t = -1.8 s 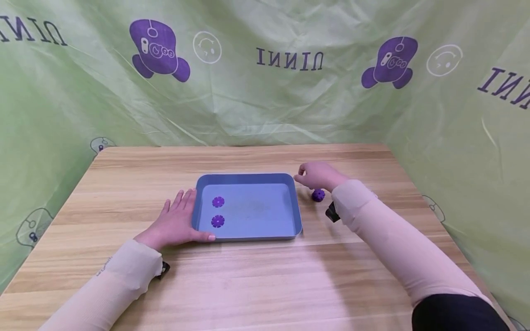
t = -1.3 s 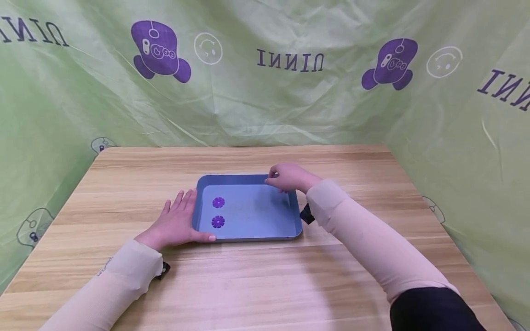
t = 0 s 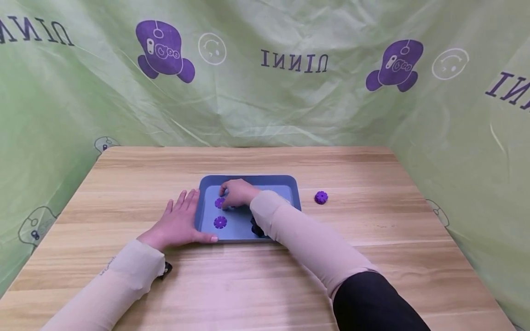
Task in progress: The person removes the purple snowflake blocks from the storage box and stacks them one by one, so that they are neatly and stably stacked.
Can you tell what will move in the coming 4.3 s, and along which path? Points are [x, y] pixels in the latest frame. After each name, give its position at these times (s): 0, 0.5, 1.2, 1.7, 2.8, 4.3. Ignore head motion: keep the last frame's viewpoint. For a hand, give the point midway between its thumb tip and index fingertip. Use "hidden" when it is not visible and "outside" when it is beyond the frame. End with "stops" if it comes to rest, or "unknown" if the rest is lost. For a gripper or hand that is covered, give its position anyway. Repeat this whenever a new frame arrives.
purple snowflake block: [220, 203] [223, 202] [247, 195] [262, 191] [302, 183] [323, 193]
right hand: [220, 203] [226, 201] [248, 193] [266, 188] [306, 181] [328, 192]

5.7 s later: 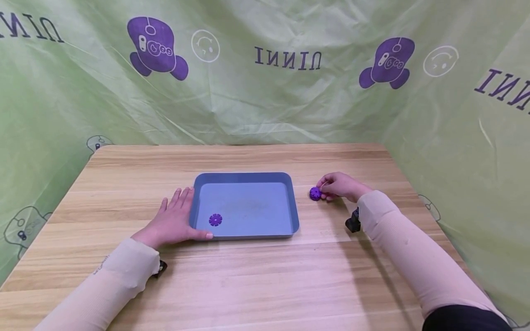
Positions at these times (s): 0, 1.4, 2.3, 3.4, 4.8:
right hand: [320, 190] [312, 198] [312, 197] [309, 197] [276, 178]

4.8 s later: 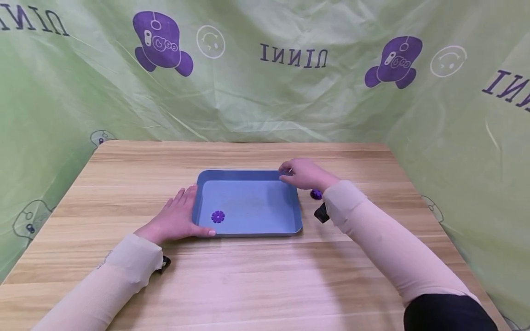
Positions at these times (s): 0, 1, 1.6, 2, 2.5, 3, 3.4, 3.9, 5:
purple snowflake block: [218, 217] [218, 217] [218, 217] [218, 217] [217, 216] [231, 208] [244, 196] [269, 187] [314, 182]
right hand: [280, 177] [227, 200] [214, 210] [217, 217] [219, 217] [231, 203] [246, 193] [272, 184] [318, 180]

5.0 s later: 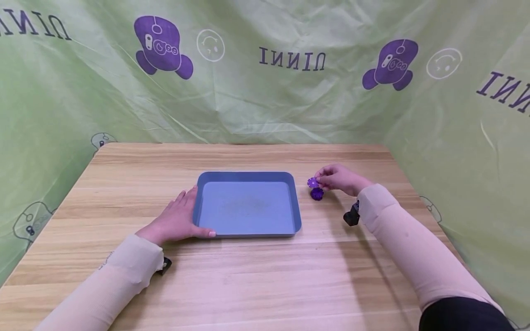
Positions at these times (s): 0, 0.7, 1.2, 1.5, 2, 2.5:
right hand: [317, 182] [322, 187] [321, 189] [321, 188] [316, 191] [313, 199]

